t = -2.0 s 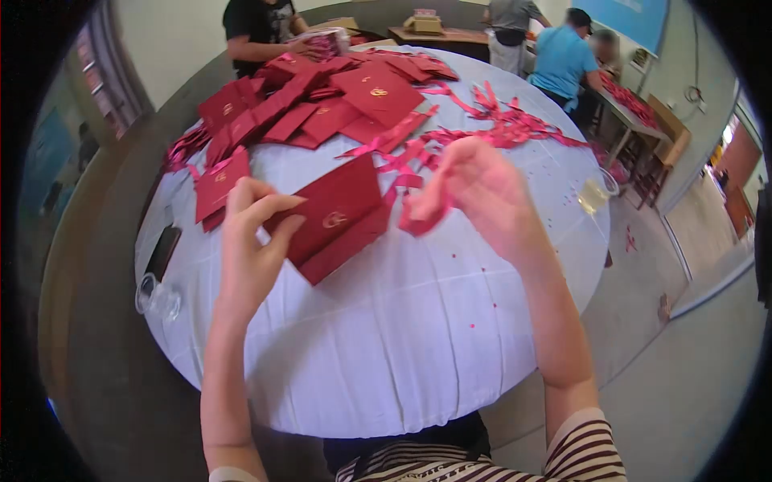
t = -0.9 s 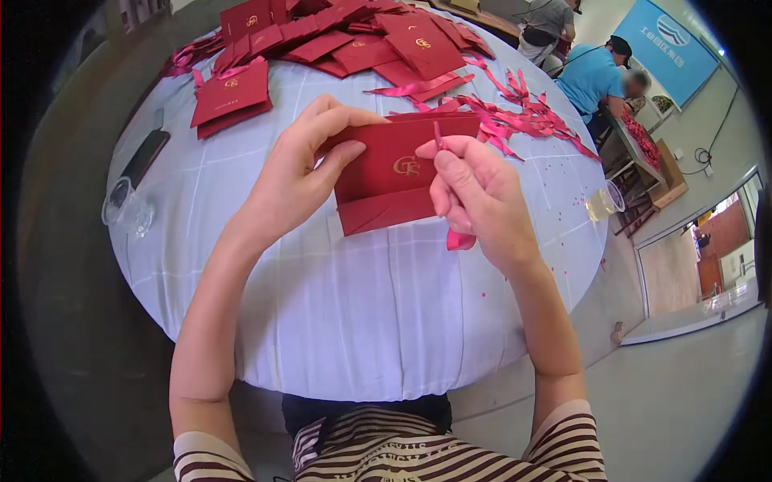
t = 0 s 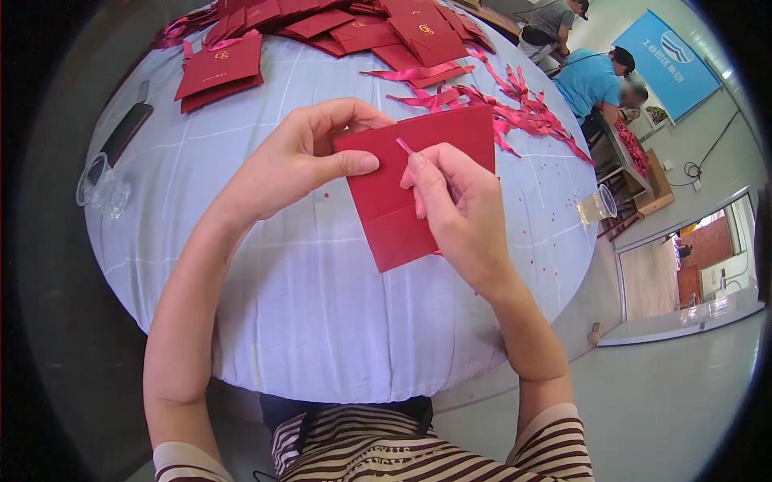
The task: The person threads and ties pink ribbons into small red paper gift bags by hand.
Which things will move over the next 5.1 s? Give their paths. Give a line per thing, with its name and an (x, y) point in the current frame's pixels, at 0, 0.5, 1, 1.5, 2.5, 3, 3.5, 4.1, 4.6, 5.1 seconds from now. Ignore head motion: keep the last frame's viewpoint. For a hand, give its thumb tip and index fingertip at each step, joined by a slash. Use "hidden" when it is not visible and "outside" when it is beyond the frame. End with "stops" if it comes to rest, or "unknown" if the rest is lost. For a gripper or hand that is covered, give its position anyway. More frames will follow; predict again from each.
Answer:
red paper gift bag with gold logo: (410, 183) (429, 177) (444, 162) (462, 160) (471, 162) (475, 161) (471, 159) (473, 153) (445, 160) (430, 172)
pink satin ribbon: (416, 163) (436, 189) (428, 192) (420, 189) (425, 181) (437, 207) (434, 197) (421, 231) (442, 233) (443, 232)
left hand: (381, 160)/(393, 134) (382, 168)/(386, 136) (386, 165)/(390, 140) (387, 164)/(405, 147) (389, 163)/(422, 146) (388, 164)/(432, 146) (386, 155)/(420, 142) (391, 159)/(425, 139) (394, 153)/(411, 135) (400, 160)/(406, 145)
right hand: (418, 158)/(411, 182) (412, 168)/(413, 180) (409, 173)/(421, 181) (412, 187)/(412, 194) (422, 181)/(426, 200) (420, 177)/(429, 197) (412, 176)/(424, 192) (421, 159)/(422, 172) (433, 160)/(457, 125) (439, 159)/(448, 146)

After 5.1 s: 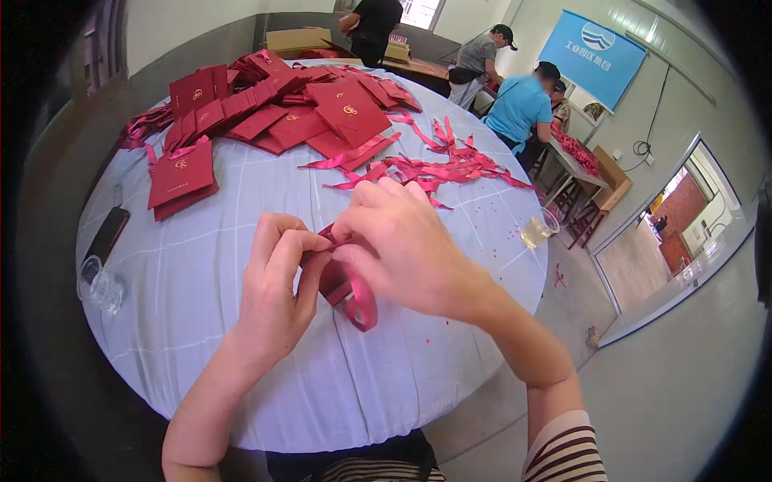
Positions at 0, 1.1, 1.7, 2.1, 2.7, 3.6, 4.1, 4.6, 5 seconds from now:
red paper gift bag with gold logo: (341, 259) (363, 266) (372, 272) (369, 267) (356, 259) (328, 275) (321, 269) (320, 271) (334, 257)
pink satin ribbon: (361, 301) (347, 293) (346, 244) (336, 226) (314, 231) (320, 265) (346, 240) (370, 236) (387, 211)
left hand: (320, 254)/(318, 245) (327, 255)/(325, 246) (334, 264)/(332, 256) (344, 273)/(328, 256) (324, 252)/(308, 249) (291, 234)/(289, 245) (269, 231)/(257, 231) (304, 234)/(301, 225) (316, 212)/(317, 194)
right hand: (346, 248)/(351, 236) (340, 233)/(345, 236) (342, 161)/(342, 168) (326, 121)/(324, 129) (346, 111)/(345, 109) (348, 284)/(337, 270) (397, 245)/(390, 247) (409, 218)/(405, 210) (428, 202)/(420, 174)

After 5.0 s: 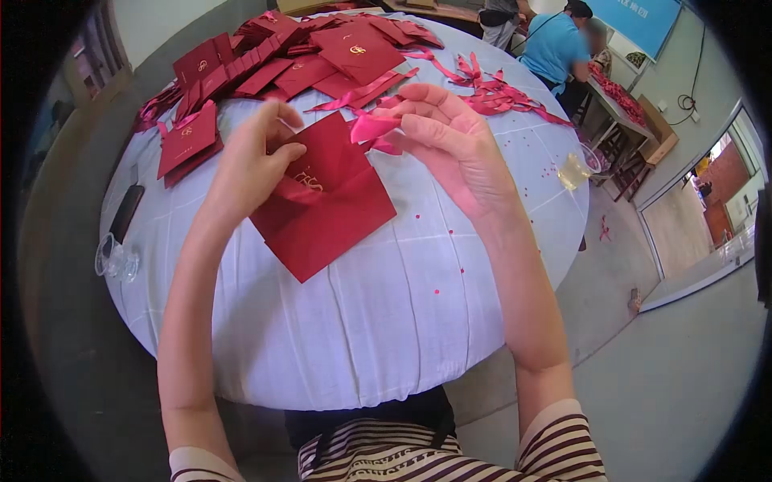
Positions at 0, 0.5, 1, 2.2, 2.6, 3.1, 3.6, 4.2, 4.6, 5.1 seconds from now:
red paper gift bag with gold logo: (321, 196) (329, 183) (309, 182) (309, 179) (313, 185) (315, 191) (331, 192) (332, 180) stops
pink satin ribbon: (362, 135) (389, 155) (358, 143) (345, 233) (322, 209) (326, 213) (355, 246) (361, 262) (351, 252) (356, 252)
left hand: (297, 149)/(296, 130) (302, 159)/(314, 138) (271, 154)/(299, 125) (312, 181)/(301, 180) (289, 158)/(289, 140) (303, 159)/(300, 142) (320, 177)/(316, 167) (328, 192)/(330, 181) (330, 193)/(330, 182) (315, 183)/(329, 166)
right hand: (410, 117)/(402, 89) (462, 98)/(422, 75) (463, 91)/(437, 67) (334, 180)/(324, 167) (345, 170)/(337, 178) (342, 168)/(343, 173) (349, 173)/(355, 185) (355, 189)/(363, 197) (362, 192)/(375, 192) (355, 182)/(362, 191)

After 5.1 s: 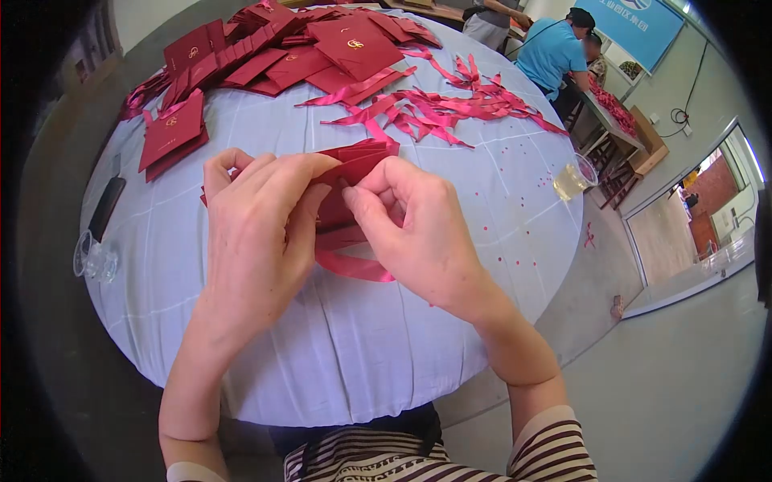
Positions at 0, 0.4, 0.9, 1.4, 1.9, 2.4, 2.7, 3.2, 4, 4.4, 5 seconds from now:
red paper gift bag with gold logo: (326, 193) (334, 198) (333, 188) (322, 199) (319, 207) (337, 214) (345, 207) (349, 212) (341, 213) (340, 211) (366, 248)
pink satin ribbon: (352, 266) (357, 273) (356, 273) (355, 241) (372, 239) (358, 198) (376, 115) (393, 135) (395, 138) (399, 152) (362, 201)
left hand: (310, 190)/(327, 171) (323, 198)/(342, 175) (329, 195)/(348, 165) (315, 194)/(335, 145) (326, 203)/(319, 172) (327, 217)/(335, 204) (324, 206)/(333, 199) (345, 215)/(342, 203) (326, 205)/(335, 197) (321, 207)/(337, 192) (209, 204)/(235, 232)
right hand: (354, 189)/(361, 199) (356, 196)/(361, 204) (363, 187)/(366, 188) (363, 181)/(365, 159) (343, 175)/(358, 174) (338, 105)/(335, 122) (424, 4)/(396, 18) (412, 147)/(351, 112) (365, 138)/(356, 147) (355, 149)/(344, 162) (403, 116)/(389, 129)

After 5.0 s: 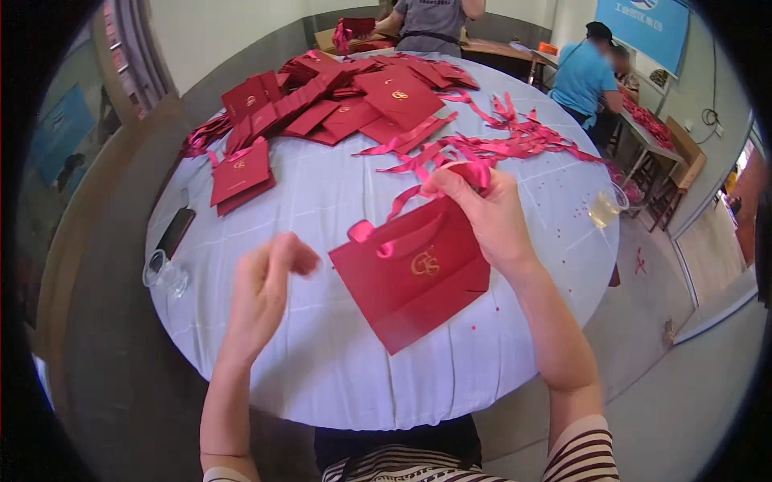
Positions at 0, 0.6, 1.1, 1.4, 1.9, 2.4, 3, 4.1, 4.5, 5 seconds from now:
red paper gift bag with gold logo: (414, 275) (394, 303) (382, 304) (380, 305) (384, 304) (384, 307) (386, 306) (379, 307) (371, 309) (337, 272)
pink satin ribbon: (410, 239) (379, 255) (365, 261) (366, 258) (399, 237) (401, 241) (383, 252) (374, 253) (367, 255) (318, 240)
left hand: (291, 238)/(309, 261) (343, 241)/(360, 252) (332, 241)/(341, 256) (338, 242)/(345, 253) (370, 278)/(354, 234) (402, 311)/(385, 253) (398, 314)/(385, 256) (388, 304)/(380, 263) (380, 296)/(376, 265) (373, 365)/(387, 342)
right hand: (438, 171)/(428, 182) (394, 213)/(393, 223) (390, 217)/(390, 230) (406, 209)/(404, 214) (418, 208)/(423, 188) (420, 241)/(421, 226) (408, 253)/(404, 250) (399, 249)/(395, 240) (417, 264)/(426, 249) (375, 218)/(382, 221)

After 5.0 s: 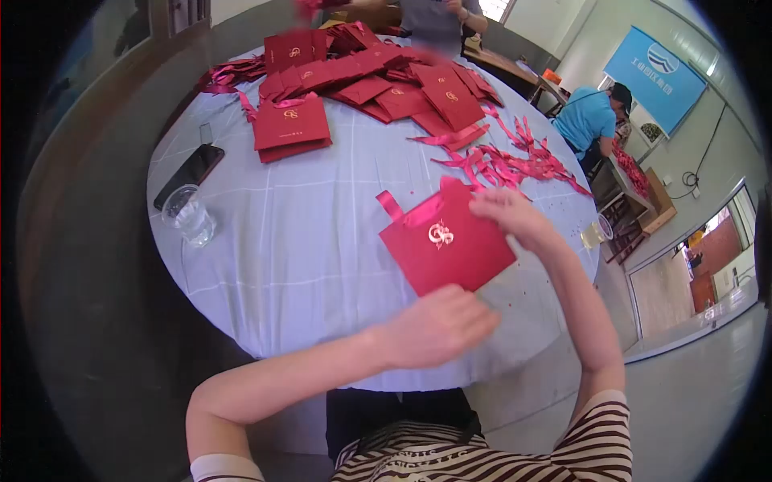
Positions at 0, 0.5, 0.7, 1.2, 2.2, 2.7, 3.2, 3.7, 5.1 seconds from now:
red paper gift bag with gold logo: (446, 243) (297, 111) (299, 137) stops
pink satin ribbon: (422, 212) (307, 72) (295, 106) stops
red paper gift bag with gold logo: (450, 96) (450, 96) (450, 96) (450, 96) (450, 99) (452, 104) (406, 233) (395, 237) (456, 214)
pink satin ribbon: hidden hidden hidden hidden (510, 188) (515, 192) (508, 215) (480, 247) (510, 250)
bunch of loose pink ribbons: (513, 163) (513, 163) (513, 163) (506, 165) (505, 178) stops
left hand: (469, 324)/(490, 304) (454, 301)/(460, 306) (456, 299)/(461, 305) (456, 288)/(466, 292) (454, 114)/(438, 121) (454, 114)/(450, 115) (379, 256)/(369, 258) (384, 233)/(368, 197) (440, 214)/(453, 197)
right hand: (467, 205)/(465, 208) (332, 82)/(338, 86) (329, 124)/(336, 132) (506, 158)/(506, 149) (498, 220)/(501, 211) (501, 227)/(507, 220) (508, 219)/(509, 216) (467, 232)/(471, 234) (494, 203)/(493, 196)

